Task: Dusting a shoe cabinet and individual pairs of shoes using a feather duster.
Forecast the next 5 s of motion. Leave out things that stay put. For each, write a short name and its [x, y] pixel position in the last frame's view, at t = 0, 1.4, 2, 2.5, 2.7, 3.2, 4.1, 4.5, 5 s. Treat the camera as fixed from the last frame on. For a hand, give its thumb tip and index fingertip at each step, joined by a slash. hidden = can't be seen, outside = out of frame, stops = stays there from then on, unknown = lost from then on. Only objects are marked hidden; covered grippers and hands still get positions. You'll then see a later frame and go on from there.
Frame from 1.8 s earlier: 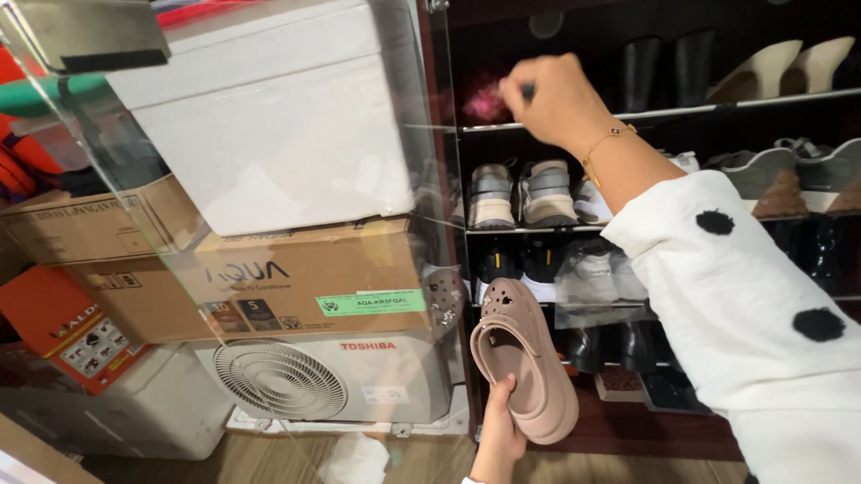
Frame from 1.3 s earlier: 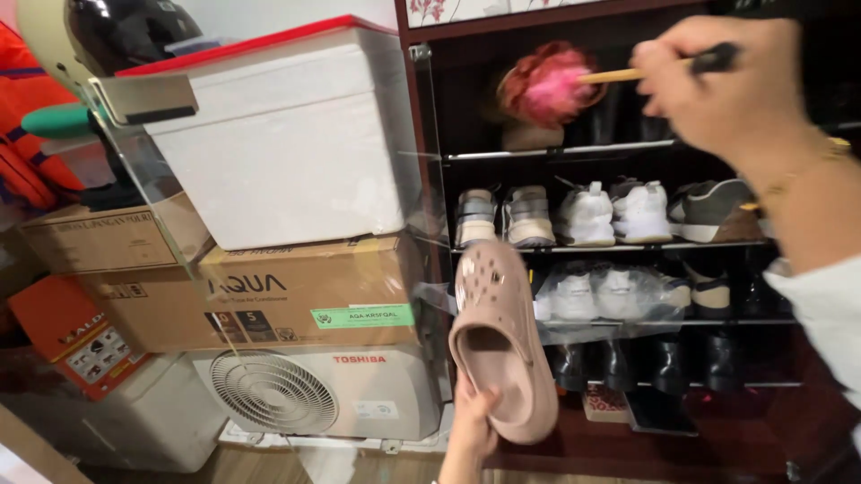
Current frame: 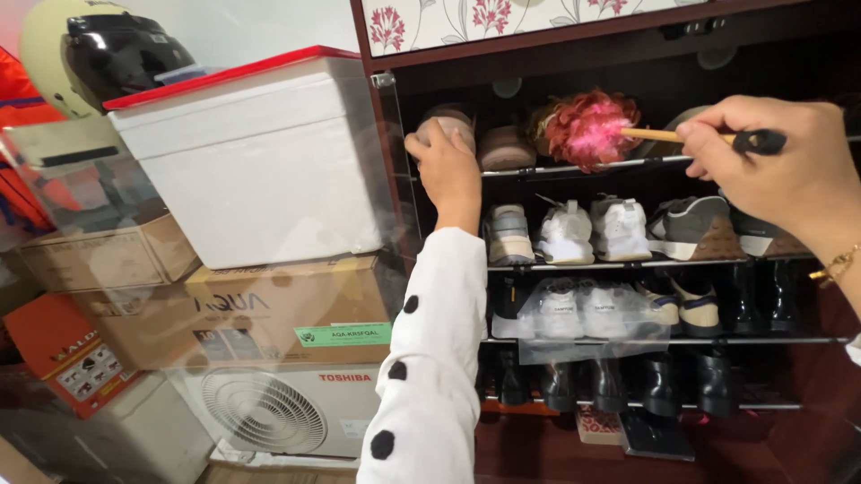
multicolored feather duster: [592, 130] [612, 122] [616, 129] [633, 185] [612, 231] [619, 291] [580, 344] [662, 325] [633, 329]
dusty pink clog: [445, 126] [447, 160] stops
dusty pink clog: [506, 148] [513, 136] [526, 101] [527, 198] [523, 229] [515, 358] [492, 358] [528, 383] [529, 391]
left hand: [457, 131]/[432, 120] [545, 157]/[494, 148] [551, 110]/[494, 80] [475, 237]/[509, 220] [484, 265]/[524, 255] [527, 416]/[535, 381] [498, 407]/[503, 370] [483, 405]/[516, 404] [487, 415]/[517, 414]
right hand: [686, 127]/[685, 125] [707, 180]/[712, 177] [700, 203]/[706, 198] [700, 300]/[690, 282] [659, 389]/[641, 342] [688, 415]/[670, 415] [675, 457]/[672, 451] [745, 433]/[738, 422] [731, 434]/[720, 434]

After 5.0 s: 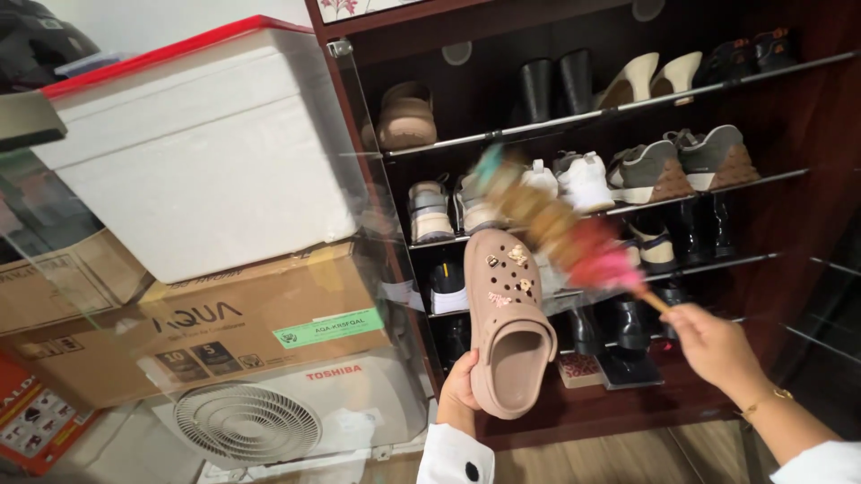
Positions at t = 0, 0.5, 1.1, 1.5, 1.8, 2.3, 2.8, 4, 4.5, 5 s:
multicolored feather duster: [588, 250] [551, 290] [586, 354] [557, 330] [576, 356] [576, 341] [579, 349] [580, 351] [549, 340] [558, 350]
dusty pink clog: [509, 320] [480, 311] [457, 299] [489, 303] [475, 298] [478, 303] stops
left hand: [475, 350]/[500, 344] [469, 342]/[495, 328] [461, 328]/[485, 311] [492, 331]/[500, 313] [474, 322]/[497, 309] [475, 321]/[502, 308] [484, 325]/[501, 312] [479, 327]/[495, 315] stops
right hand: [672, 316]/[665, 320] [621, 363]/[611, 375] [645, 402]/[638, 394] [623, 388]/[624, 376] [648, 408]/[647, 396] [657, 392]/[656, 382] [647, 387]/[654, 383] [672, 388]/[669, 383] [615, 379]/[612, 373] [624, 388]/[623, 376]

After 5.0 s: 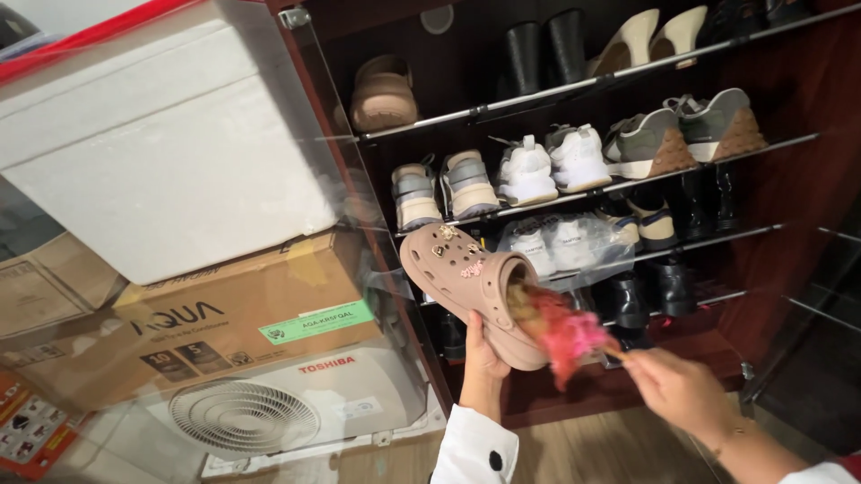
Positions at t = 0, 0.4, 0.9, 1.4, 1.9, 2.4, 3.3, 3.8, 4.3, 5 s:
multicolored feather duster: [558, 329] [568, 341] [581, 311] [639, 347] [638, 369] [610, 358] [575, 318] [582, 327] [623, 345] [589, 296]
dusty pink clog: [474, 290] [468, 288] [493, 293] [477, 290] [466, 286] [477, 289] [505, 293] [487, 290] [478, 282] [489, 291]
left hand: [472, 310]/[498, 293] [472, 312]/[497, 294] [502, 317]/[505, 294] [486, 318]/[483, 294] [473, 317]/[480, 290] [481, 314]/[488, 293] [493, 311]/[522, 297] [479, 306]/[509, 292] [481, 307]/[484, 283] [521, 319]/[454, 292]
right hand: [626, 366]/[625, 353] [642, 381]/[638, 369] [644, 342]/[648, 341] [729, 382]/[734, 372] [726, 408]/[714, 396] [690, 394]/[697, 395] [629, 368]/[636, 381] [648, 371]/[655, 367] [692, 391]/[694, 387] [660, 367]/[663, 384]

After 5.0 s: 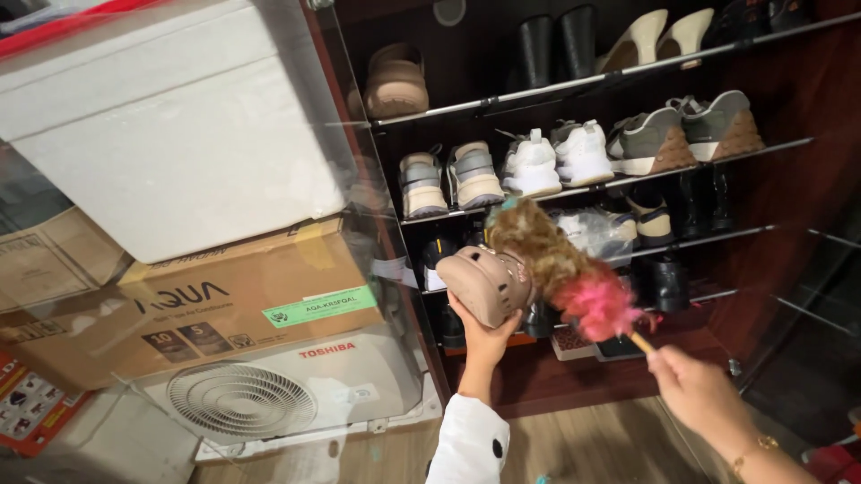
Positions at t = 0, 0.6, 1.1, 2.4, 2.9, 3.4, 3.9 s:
multicolored feather duster: [585, 290] [612, 204] [589, 289] [640, 253] [600, 194] [567, 197] [584, 197]
dusty pink clog: [487, 282] [548, 300] [507, 314] [510, 323] [533, 338] [561, 352] [559, 348]
left hand: [518, 311]/[452, 282] [556, 336]/[519, 288] [485, 331]/[509, 303] [470, 312]/[502, 303] [492, 331]/[518, 321] [521, 339]/[550, 333] [518, 337]/[546, 331]
right hand: [652, 361]/[655, 378] [610, 299]/[610, 291] [651, 325]/[645, 312] [660, 336]/[647, 332] [594, 298]/[605, 293] [570, 291]/[585, 273] [579, 289]/[589, 268]

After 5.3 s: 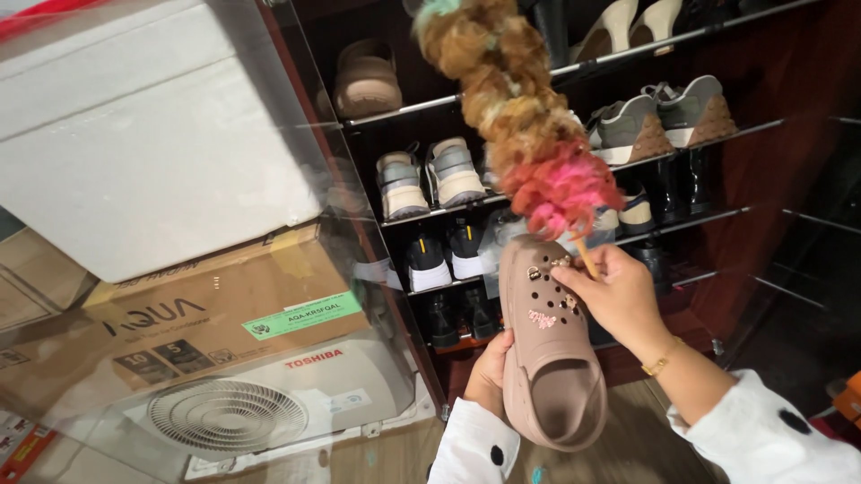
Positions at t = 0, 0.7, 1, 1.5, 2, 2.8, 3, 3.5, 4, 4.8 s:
multicolored feather duster: [549, 175] [585, 307] [593, 297] [574, 297] [587, 283] [562, 307] [518, 330] [558, 351] [568, 341] [641, 295]
dusty pink clog: [552, 340] [512, 337] [508, 332] [490, 316] [476, 313] [481, 312] [462, 264] [455, 287] [454, 307] [490, 322]
left hand: [510, 331]/[538, 324] [470, 322]/[497, 309] [470, 325]/[496, 312] [454, 317]/[482, 300] [440, 317]/[488, 285] [466, 308]/[490, 288] [467, 307]/[486, 291] [461, 300]/[473, 282] [439, 311]/[463, 287] [435, 315]/[478, 289]
right hand: [559, 271]/[577, 269] [670, 330]/[659, 322] [683, 318]/[676, 311] [644, 343]/[636, 340] [628, 354]/[619, 353] [628, 351]/[631, 340] [604, 367]/[606, 355] [629, 382]/[625, 363] [633, 385]/[626, 369] [683, 360]/[680, 345]

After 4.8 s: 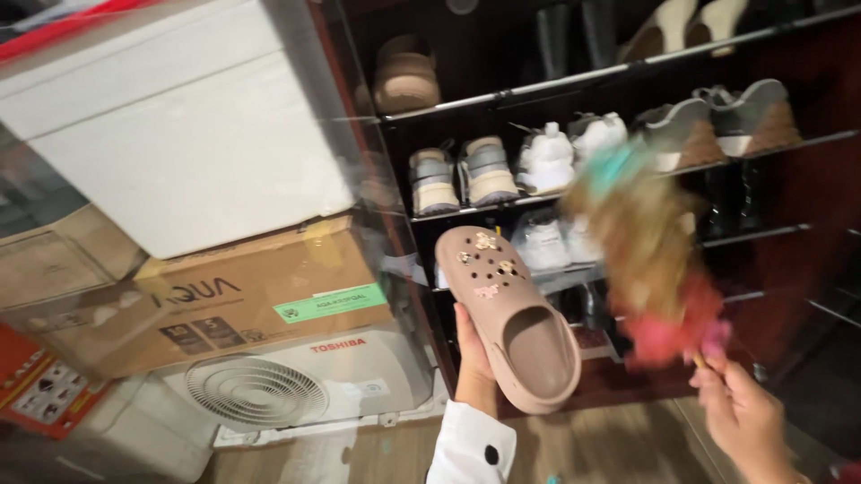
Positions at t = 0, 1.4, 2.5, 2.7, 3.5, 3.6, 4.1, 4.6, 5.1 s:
multicolored feather duster: [666, 302] [762, 274] [644, 267] [656, 261] [645, 254] [655, 248] [668, 216] [682, 197] [630, 239]
dusty pink clog: [507, 316] [499, 314] [521, 311] [521, 313] [559, 332] [560, 331] [558, 333] [570, 341] [561, 332]
left hand: [454, 304]/[498, 283] [443, 308]/[506, 268] [467, 285]/[508, 269] [465, 284]/[507, 269] [505, 291]/[558, 284] [507, 291]/[560, 284] [507, 286]/[565, 282] [522, 296]/[584, 301] [508, 294]/[561, 285]
right hand: [704, 373]/[703, 358] [770, 372]/[766, 365] [684, 371]/[666, 345] [710, 383]/[686, 349] [610, 404]/[658, 370] [611, 396]/[664, 358] [592, 362]/[650, 327] [608, 330]/[672, 293] [711, 307]/[689, 297]

